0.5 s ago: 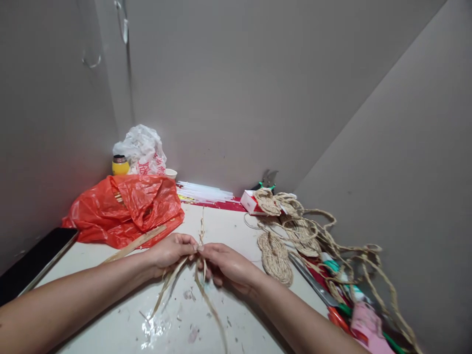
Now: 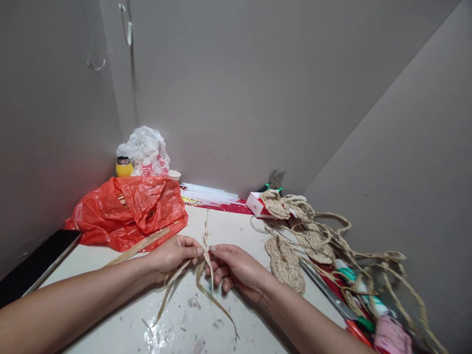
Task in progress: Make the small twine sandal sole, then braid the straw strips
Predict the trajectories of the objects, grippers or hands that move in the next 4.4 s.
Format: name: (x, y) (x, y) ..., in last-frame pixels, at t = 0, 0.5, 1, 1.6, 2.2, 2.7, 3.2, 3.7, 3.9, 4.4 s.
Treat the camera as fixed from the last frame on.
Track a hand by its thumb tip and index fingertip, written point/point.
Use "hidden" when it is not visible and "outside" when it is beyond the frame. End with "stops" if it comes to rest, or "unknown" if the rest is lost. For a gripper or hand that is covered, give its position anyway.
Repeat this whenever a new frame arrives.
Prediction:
straw braid with loose ends: (206, 250) (204, 253) (204, 253) (203, 255) (203, 253) (205, 253) (204, 257) (204, 259) stops
left hand: (207, 250)/(202, 257) (207, 252)/(201, 257) (209, 252)/(202, 259) (209, 255)/(200, 257) (209, 256)/(206, 259) (205, 259)/(212, 263) (206, 265)/(209, 277) (199, 258)/(204, 258) (203, 257)/(206, 260) (206, 261)/(209, 276)
right hand: (206, 247)/(206, 260) (211, 257)/(217, 267) (201, 266)/(208, 282) (197, 275)/(200, 288) (199, 253)/(206, 269) (202, 258)/(214, 272) (200, 258)/(216, 273) (201, 261)/(207, 272) (201, 260)/(205, 272) (204, 262)/(210, 275)

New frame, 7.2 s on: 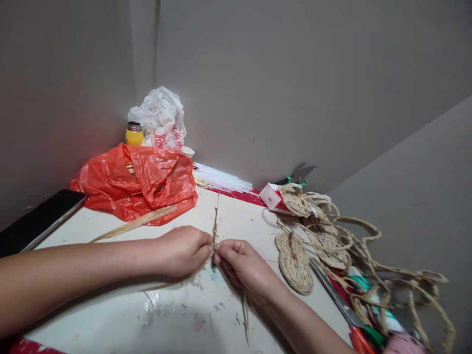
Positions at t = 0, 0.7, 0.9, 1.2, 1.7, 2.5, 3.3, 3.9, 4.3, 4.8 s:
left hand: (212, 248)/(205, 262) (226, 299)/(214, 299) (216, 233)/(216, 239) (215, 248)/(216, 262) (217, 250)/(207, 258) (223, 251)/(213, 259) (220, 253)/(215, 262) (211, 294)/(204, 297) (200, 225)/(200, 230) (173, 206)/(168, 211)
right hand: (212, 244)/(218, 262) (214, 245)/(219, 258) (215, 245)/(220, 258) (211, 247)/(218, 260) (218, 252)/(227, 269) (212, 279)/(230, 302) (213, 241)/(227, 268) (210, 246)/(216, 264) (215, 245)/(218, 261) (214, 244)/(217, 259)

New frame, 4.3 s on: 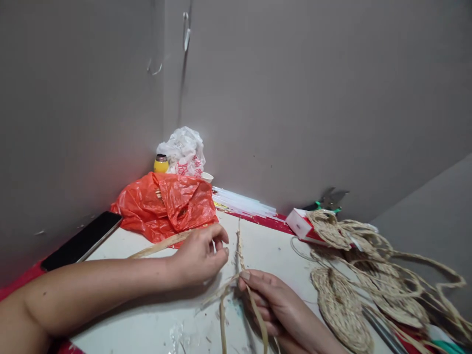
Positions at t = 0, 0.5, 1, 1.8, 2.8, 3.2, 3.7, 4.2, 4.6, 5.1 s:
straw braid with loose ends: (240, 271) (241, 268) (241, 269) (242, 261) (236, 273) (240, 265) stops
long flat straw strip: (158, 246) hidden hidden (232, 314) (210, 219) (180, 174) (187, 236) stops
left hand: (224, 250)/(224, 255) (197, 228)/(192, 233) (193, 233)/(188, 235) (238, 279)/(228, 276) (192, 169)/(189, 177) (181, 163)/(179, 167) (238, 264)/(240, 271) (239, 259)/(226, 270) (241, 266)/(237, 272) (240, 269)/(239, 271)
right hand: (241, 272)/(245, 290) (239, 271)/(243, 288) (239, 270)/(243, 288) (235, 271)/(244, 293) (225, 280)/(242, 291) (229, 279)/(248, 294) (239, 275)/(248, 289) (240, 286)/(256, 292) (241, 293)/(247, 296) (235, 289)/(244, 297)

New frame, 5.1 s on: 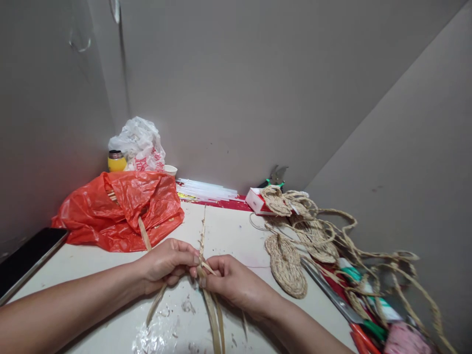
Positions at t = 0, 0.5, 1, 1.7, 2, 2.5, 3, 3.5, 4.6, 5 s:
left hand: (201, 260)/(200, 262) (200, 258)/(198, 258) (200, 260)/(197, 257) (203, 252)/(194, 254) (202, 252)/(195, 256) (201, 251)/(195, 254) (201, 251)/(196, 254) (202, 256)/(199, 257) stops
right hand: (195, 282)/(205, 287) (198, 277)/(198, 274) (200, 277)/(207, 284) (213, 246)/(210, 246) (206, 259)/(212, 268) (208, 262)/(216, 266) (204, 261)/(210, 270) (202, 257)/(212, 262) (196, 263)/(203, 296) (195, 278)/(200, 299)

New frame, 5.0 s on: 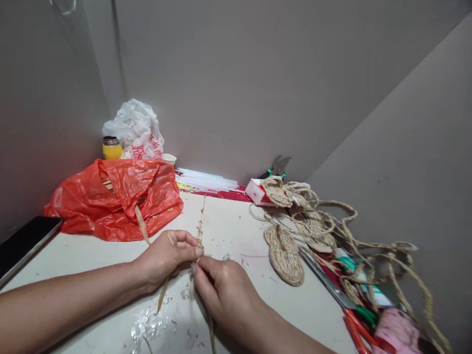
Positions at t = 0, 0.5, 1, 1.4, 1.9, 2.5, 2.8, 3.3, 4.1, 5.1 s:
straw braid with loose ends: (200, 248) (199, 247) (198, 248) (200, 251) (199, 254) (198, 258) stops
left hand: (207, 249)/(197, 249) (206, 250)/(199, 248) (206, 251)/(199, 252) (201, 253)/(203, 257) (201, 282)/(208, 270) (198, 259)/(192, 279) (199, 262)/(193, 281) (196, 268)/(193, 282) (208, 264)/(203, 275) (196, 289)/(190, 298)
right hand: (194, 267)/(199, 288) (197, 246)/(198, 262) (199, 248)/(208, 268) (196, 252)/(200, 270) (192, 257)/(209, 276) (191, 260)/(196, 278) (193, 268)/(199, 286) (201, 270)/(210, 293) (212, 239)/(214, 254) (194, 261)/(209, 283)

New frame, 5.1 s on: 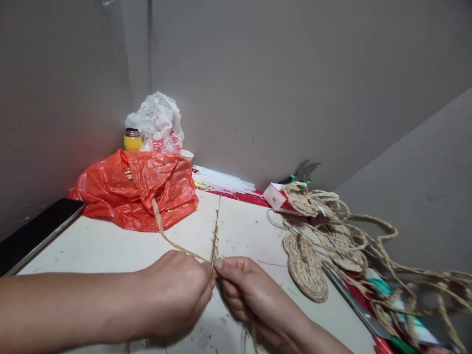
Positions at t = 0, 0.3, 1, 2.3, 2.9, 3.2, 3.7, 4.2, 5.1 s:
long flat straw strip: (164, 234) (164, 234) (164, 234) (164, 234) (164, 234) (164, 234) (164, 234) (168, 243) hidden
left hand: (212, 287)/(204, 294) (200, 340)/outside (215, 258)/(212, 274) (215, 268)/(209, 280) (222, 274)/(212, 273) (224, 267)/(214, 269) (218, 276)/(209, 275) (165, 224)/(167, 230) (181, 335)/(193, 324)
right hand: (213, 258)/(226, 283) (208, 266)/(212, 285) (212, 262)/(214, 282) (217, 270)/(228, 294) unknown

